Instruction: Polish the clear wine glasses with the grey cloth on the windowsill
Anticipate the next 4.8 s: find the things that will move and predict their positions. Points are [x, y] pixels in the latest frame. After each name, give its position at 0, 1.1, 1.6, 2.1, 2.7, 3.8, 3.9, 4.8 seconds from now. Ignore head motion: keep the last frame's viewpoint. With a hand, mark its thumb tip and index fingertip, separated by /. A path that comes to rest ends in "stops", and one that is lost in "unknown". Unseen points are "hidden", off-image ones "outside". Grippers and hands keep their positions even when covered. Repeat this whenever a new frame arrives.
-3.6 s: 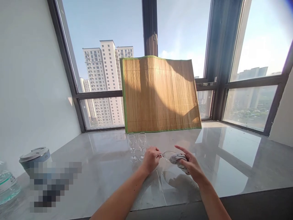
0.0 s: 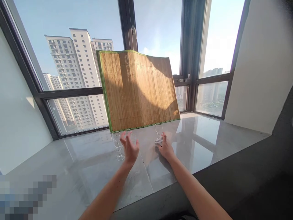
grey cloth: [159, 144] [156, 150] [147, 146] [160, 139] [161, 142] [153, 152] [154, 152] [166, 141]
clear wine glass: [130, 142] [144, 142] [144, 147] [156, 149] [152, 145] [154, 153] [154, 154] [165, 132]
left hand: [136, 140]/[133, 132] [146, 146]/[143, 138] [145, 150]/[146, 148] [151, 154]/[154, 145] [149, 150]/[150, 143] [152, 154]/[158, 151] [151, 154]/[157, 150] [115, 136]/[109, 133]
right hand: [160, 144]/[162, 133] [159, 151]/[156, 137] [151, 147]/[140, 137] [160, 140]/[162, 128] [158, 142]/[163, 130] [150, 150]/[155, 138] [150, 149]/[155, 138] [163, 140]/[173, 134]

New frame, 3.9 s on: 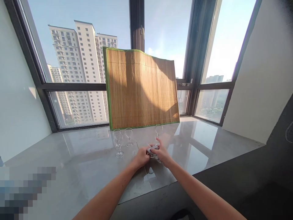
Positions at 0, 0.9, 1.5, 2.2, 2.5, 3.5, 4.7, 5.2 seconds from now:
grey cloth: [153, 152] [165, 142] [156, 157] [156, 154] [155, 158] [153, 161] [163, 153] [164, 151]
clear wine glass: [154, 153] [165, 134] stops
clear wine glass: [119, 144] [116, 141] [119, 141] [141, 142] [140, 142] [141, 144] [154, 151] [154, 148]
left hand: [151, 154]/[157, 151] [117, 133]/[111, 130] [125, 135]/[118, 136] [143, 145]/[142, 141] [143, 146]/[141, 142] [144, 147]/[142, 142] [147, 153]/[150, 153] [147, 152]/[150, 150]
right hand: [150, 149]/[155, 138] [163, 141]/[172, 136] [155, 160]/[158, 136] [157, 154]/[155, 141] [158, 154]/[156, 143] [158, 164]/[152, 149] [161, 154]/[164, 142] [161, 154]/[163, 145]

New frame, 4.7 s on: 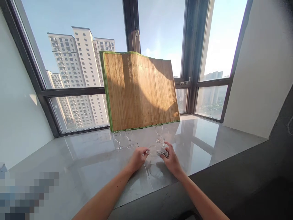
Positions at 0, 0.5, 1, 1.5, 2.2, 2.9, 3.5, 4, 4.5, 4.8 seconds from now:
grey cloth: [164, 153] [164, 151] [165, 152] [146, 138] [150, 145] [160, 141] [160, 139] [150, 150] [154, 153] [153, 155]
clear wine glass: [155, 152] [153, 149] [153, 149] [142, 140] [145, 142] [152, 144] [151, 146] [151, 151] [152, 148] [150, 141]
left hand: [148, 153]/[150, 154] [148, 152]/[150, 151] [145, 152]/[147, 150] [142, 147]/[143, 141] [144, 148]/[145, 144] [148, 150]/[149, 146] [147, 148]/[146, 148] [150, 151]/[148, 150] [150, 151]/[148, 145] [140, 143]/[139, 142]
right hand: [162, 154]/[164, 142] [161, 154]/[164, 145] [162, 153]/[164, 145] [147, 137]/[147, 127] [151, 145]/[150, 136] [159, 143]/[160, 135] [158, 140]/[161, 133] [151, 152]/[151, 142] [156, 154]/[156, 144] [155, 156]/[152, 148]

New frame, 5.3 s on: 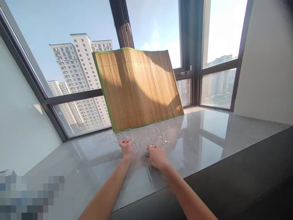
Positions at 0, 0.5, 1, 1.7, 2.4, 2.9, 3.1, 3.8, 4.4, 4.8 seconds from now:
grey cloth: [148, 152] [151, 150] [152, 150] [158, 146] [163, 142] [155, 152] [154, 151] [147, 161] [156, 152] [156, 151]
clear wine glass: [129, 136] [130, 137] [147, 142] [149, 146] [150, 142] [152, 150] [152, 149] [145, 146] [155, 136] [156, 135]
left hand: [131, 142]/[125, 141] [134, 141]/[132, 139] [144, 145]/[145, 143] [142, 146]/[144, 144] [147, 147]/[148, 146] [151, 147]/[149, 146] [152, 149]/[150, 144] [119, 140]/[115, 139] [124, 142]/[120, 142] [128, 142]/[126, 141]
right hand: [152, 155]/[148, 149] [154, 151]/[151, 138] [155, 151]/[152, 138] [160, 148]/[158, 136] [159, 143]/[163, 136] [157, 154]/[156, 145] [156, 155]/[156, 143] [151, 166]/[147, 156] [158, 154]/[156, 148] [160, 153]/[155, 146]

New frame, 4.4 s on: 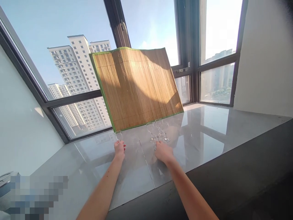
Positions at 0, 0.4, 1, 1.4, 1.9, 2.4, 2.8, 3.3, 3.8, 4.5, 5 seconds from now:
grey cloth: [156, 150] [156, 149] [153, 153] [148, 150] [158, 142] [152, 147] [162, 141] [157, 148] [179, 143] stops
clear wine glass: [119, 139] [123, 138] [141, 140] [145, 147] [149, 146] [148, 147] [148, 141] [148, 147] [143, 140] [140, 138] [140, 138]
left hand: [124, 141]/[120, 141] [128, 142]/[126, 141] [141, 144]/[141, 141] [141, 148]/[147, 142] [142, 147]/[147, 141] [143, 148]/[148, 142] [147, 146]/[146, 142] [148, 145]/[146, 143] [144, 144]/[140, 139] [144, 148]/[142, 146] [142, 145]/[142, 143]
right hand: [158, 151]/[156, 146] [159, 151]/[155, 144] [157, 156]/[151, 141] [150, 153]/[146, 138] [160, 145]/[159, 134] [152, 149]/[153, 139] [158, 141]/[163, 135] [155, 150]/[154, 141] [178, 143]/[181, 134] [174, 144]/[177, 137] [174, 144]/[177, 137]

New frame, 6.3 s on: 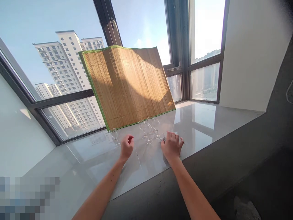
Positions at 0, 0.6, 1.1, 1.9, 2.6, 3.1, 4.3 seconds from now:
clear wine glass: [156, 126] [156, 126] [156, 126] [156, 126] [157, 126] [156, 126] [125, 146]
clear wine glass: [147, 132] [146, 134] [132, 144] [113, 140] [114, 141] [114, 141] hidden
left hand: [131, 139]/[132, 138] [132, 139]/[134, 139] [136, 138]/[129, 131] [119, 135]/[105, 135] [134, 140]/[134, 135] [136, 140]/[136, 135] [120, 138]/[121, 133]
right hand: [165, 139]/[166, 132] [144, 148]/[145, 143] [139, 158]/[134, 153] [141, 152]/[139, 147] [153, 127]/[163, 116] [151, 127]/[157, 118] [131, 151]/[132, 140]

